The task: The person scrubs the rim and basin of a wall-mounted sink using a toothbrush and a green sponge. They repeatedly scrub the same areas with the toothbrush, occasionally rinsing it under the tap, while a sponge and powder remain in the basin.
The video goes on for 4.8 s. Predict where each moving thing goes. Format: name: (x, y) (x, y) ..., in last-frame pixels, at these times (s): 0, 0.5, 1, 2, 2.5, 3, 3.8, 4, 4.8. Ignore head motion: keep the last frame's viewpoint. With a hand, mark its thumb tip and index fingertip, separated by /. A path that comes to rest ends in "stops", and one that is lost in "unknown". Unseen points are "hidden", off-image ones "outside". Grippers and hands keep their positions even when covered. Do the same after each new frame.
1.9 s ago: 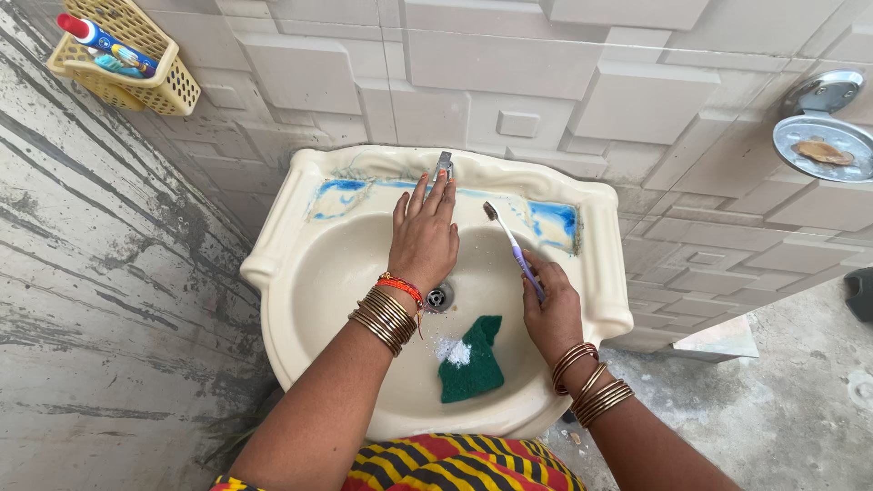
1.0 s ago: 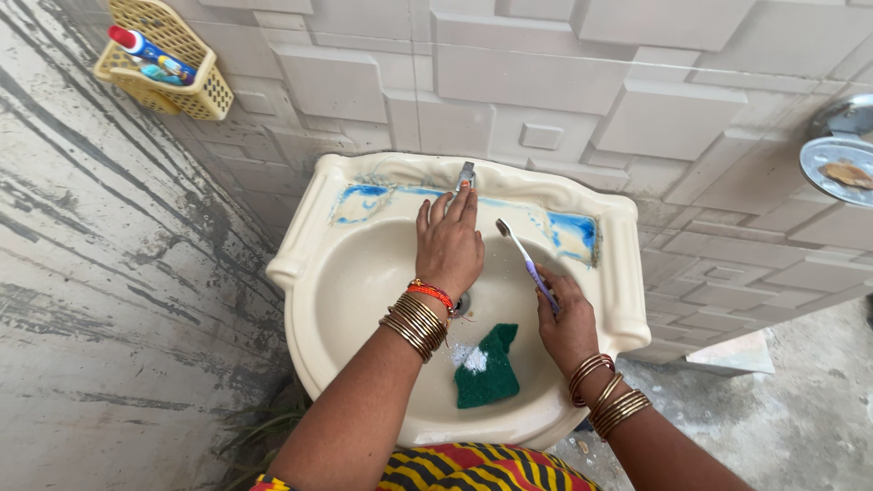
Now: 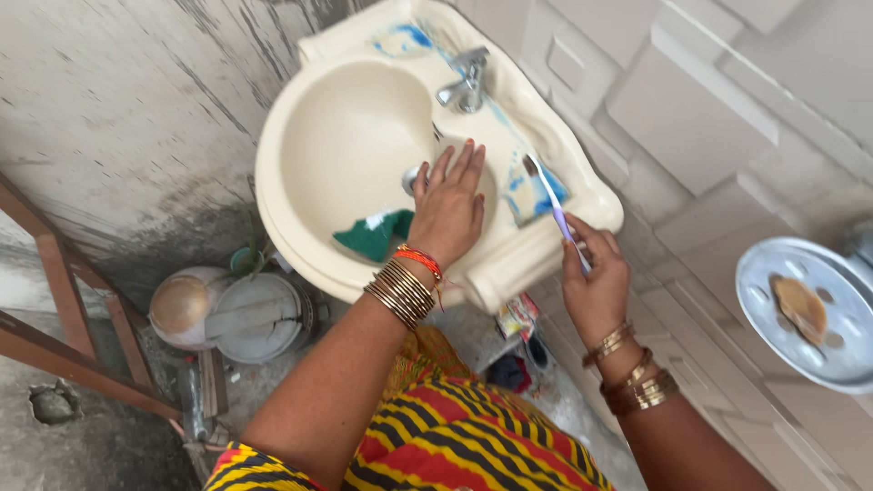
purple and white toothbrush: (558, 213) (541, 197) (552, 282) (534, 285) (535, 282) (513, 282) (524, 291) (531, 294) (499, 315)
left hand: (476, 203)/(477, 149) (477, 209)/(467, 159) (489, 298)/(465, 253) (474, 329)/(445, 288) (472, 323)/(443, 287) (470, 329)/(440, 293) (468, 326)/(437, 292) (464, 325)/(434, 289) (469, 344)/(453, 294)
right hand: (569, 248)/(566, 218) (551, 233)/(549, 201) (566, 309)/(562, 282) (550, 305)/(540, 286) (551, 294)/(540, 277) (531, 298)/(519, 283) (548, 306)/(535, 293) (547, 309)/(534, 298) (507, 343)/(504, 332)

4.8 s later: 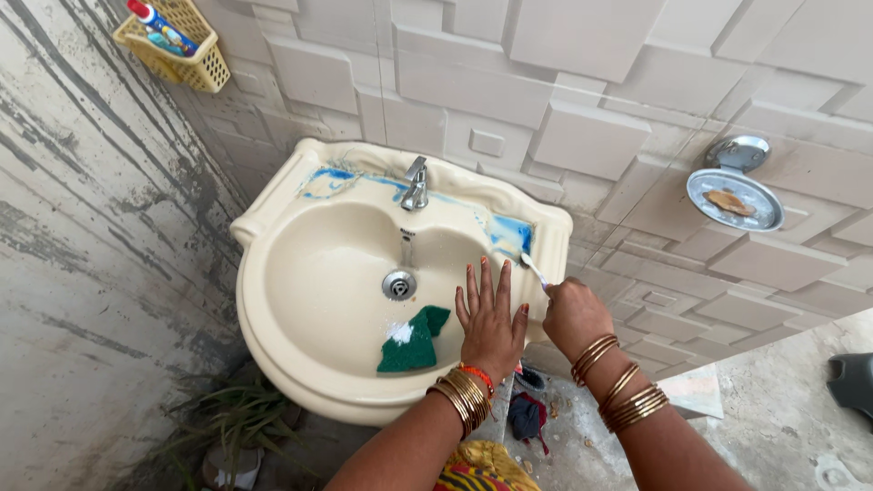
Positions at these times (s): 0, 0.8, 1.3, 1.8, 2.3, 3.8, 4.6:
purple and white toothbrush: (542, 281) (537, 299) (527, 297) (515, 297) (523, 307) (519, 289) (525, 300)
left hand: (527, 305)/(506, 262) (502, 308)/(485, 265) (460, 232)/(450, 199) (455, 235)/(452, 200) stops
right hand: (553, 305)/(547, 296) (543, 324)/(539, 311) (526, 324)/(525, 311) (512, 319)/(514, 309) (518, 325)/(520, 315) (514, 304)/(518, 301) (520, 319)/(521, 312)

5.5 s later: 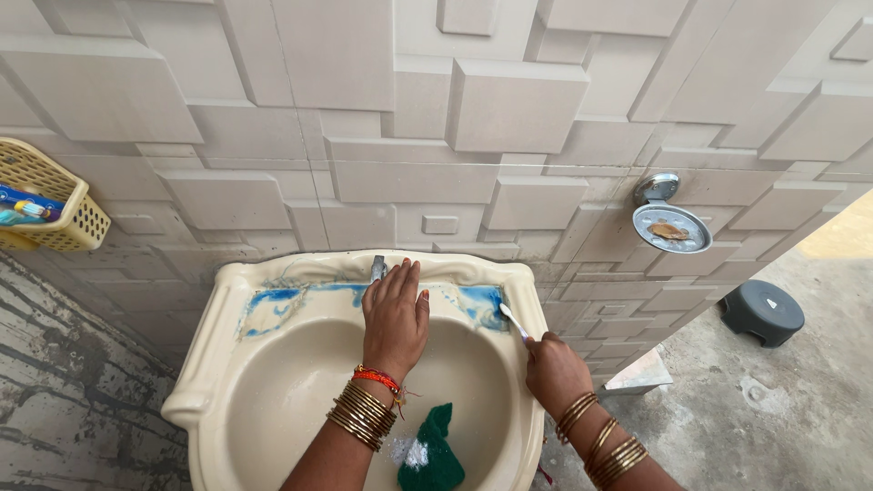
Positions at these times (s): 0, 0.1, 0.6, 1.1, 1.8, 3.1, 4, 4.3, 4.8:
purple and white toothbrush: (522, 333) (517, 316) (513, 319) (473, 308) (475, 320) (487, 322) (509, 309) (523, 333) (527, 331)
left hand: (424, 296)/(413, 266) (424, 294)/(414, 263) (441, 315)/(437, 290) (412, 292)/(412, 268) (403, 290)/(406, 266) (392, 288)/(397, 262) (402, 294)/(411, 271) (419, 298)/(430, 277) (424, 302)/(437, 286)
right hand: (532, 354)/(525, 350) (526, 337)/(519, 329) (522, 340)/(516, 332) (478, 321)/(479, 314) (483, 340)/(483, 333) (493, 337)/(489, 330) (516, 319)/(516, 323) (537, 355)/(531, 352) (546, 352)/(534, 343)

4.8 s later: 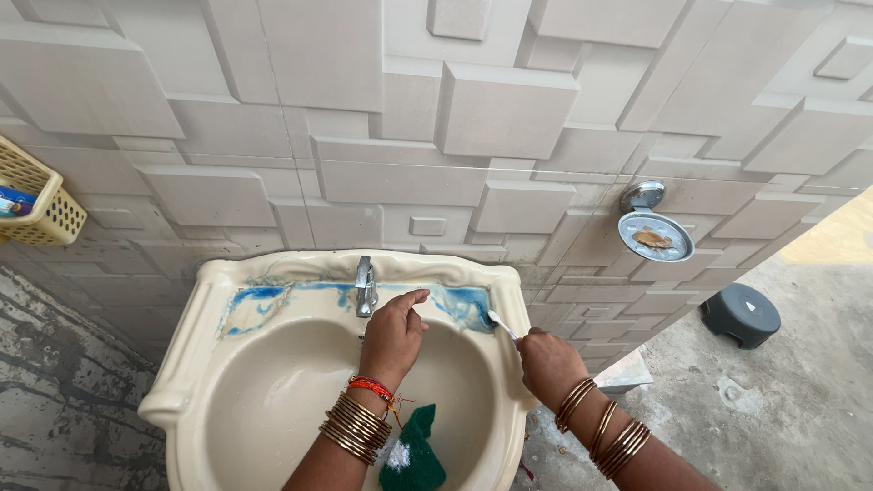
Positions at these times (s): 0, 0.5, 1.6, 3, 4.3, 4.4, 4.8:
purple and white toothbrush: (514, 338) (509, 341) (485, 345) (476, 336) (498, 317) (509, 318) (573, 327)
left hand: (412, 309)/(426, 293) (411, 312)/(426, 297) (412, 310)/(424, 298) (392, 306)/(399, 296) (397, 305)/(394, 304) (409, 304)/(404, 307) (504, 297)/(497, 301)
right hand: (533, 359)/(521, 351) (521, 354)/(509, 348) (499, 367)/(496, 360) (475, 355)/(472, 348) (506, 334)/(505, 322) (520, 335)/(518, 322) (580, 354)/(581, 335)

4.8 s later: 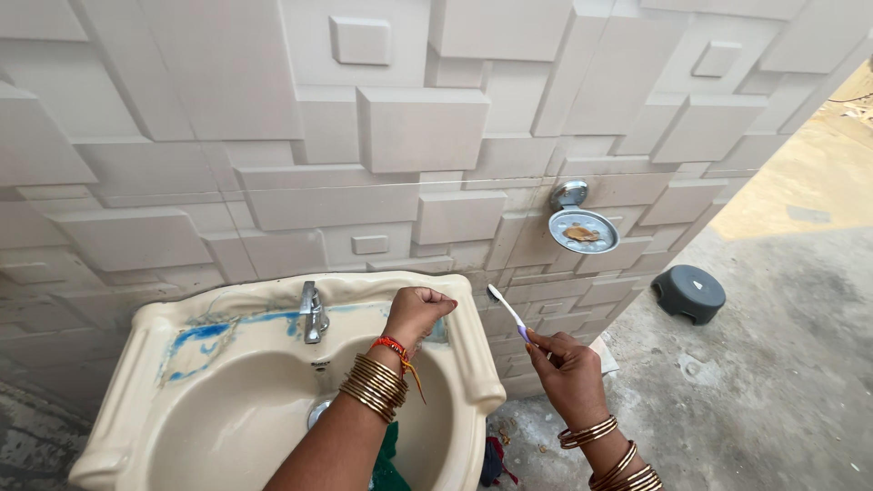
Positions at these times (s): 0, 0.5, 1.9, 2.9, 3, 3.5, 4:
purple and white toothbrush: (520, 325) (553, 327) (746, 372) (483, 348) (457, 356) (464, 357) (448, 357)
left hand: (455, 303)/(448, 309) (517, 300)/(506, 306) (501, 290)/(485, 293) (401, 254)/(377, 209) (346, 261)/(301, 216) (247, 329)/(186, 301) (254, 334)/(224, 312)
right hand: (529, 350)/(528, 331) (559, 354)/(559, 335) (755, 392)/(753, 384) (494, 365)/(488, 349) (473, 369)/(468, 355) (465, 374)/(460, 366) (463, 375)/(461, 376)

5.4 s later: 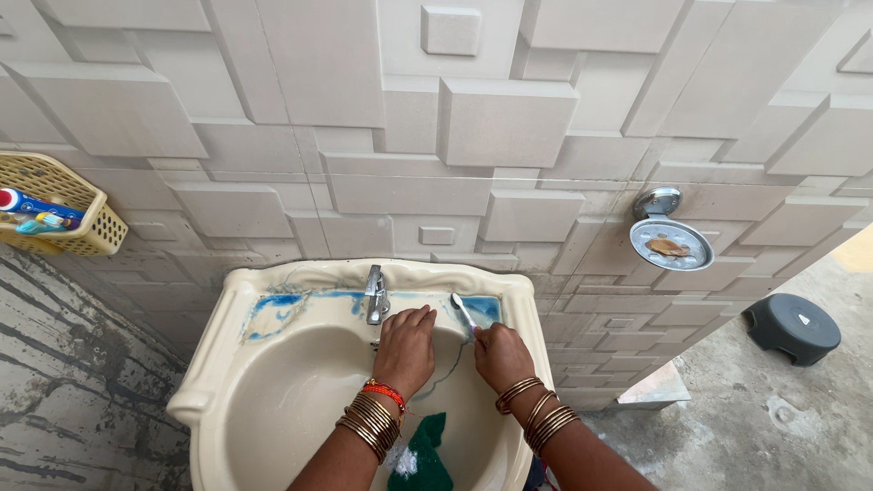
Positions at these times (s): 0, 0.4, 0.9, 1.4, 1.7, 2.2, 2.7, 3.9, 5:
purple and white toothbrush: (472, 325) (471, 324) (471, 332) (476, 347) (524, 349) (526, 332) (503, 319) (482, 294) (409, 300)
left hand: (427, 340)/(431, 314) (422, 350)/(426, 325) (419, 351)/(424, 328) (420, 346)/(426, 326) (421, 345)/(427, 328) (424, 341)/(429, 331) (424, 342)/(428, 338) (413, 331)/(418, 308) (327, 325)/(327, 306)
right hand: (479, 347)/(481, 343) (478, 347)/(479, 340) (474, 348)/(479, 349) (481, 359)/(482, 358) (535, 366)/(533, 367) (546, 359)/(541, 355) (516, 334)/(504, 319) (508, 304)/(486, 297) (424, 305)/(421, 302)

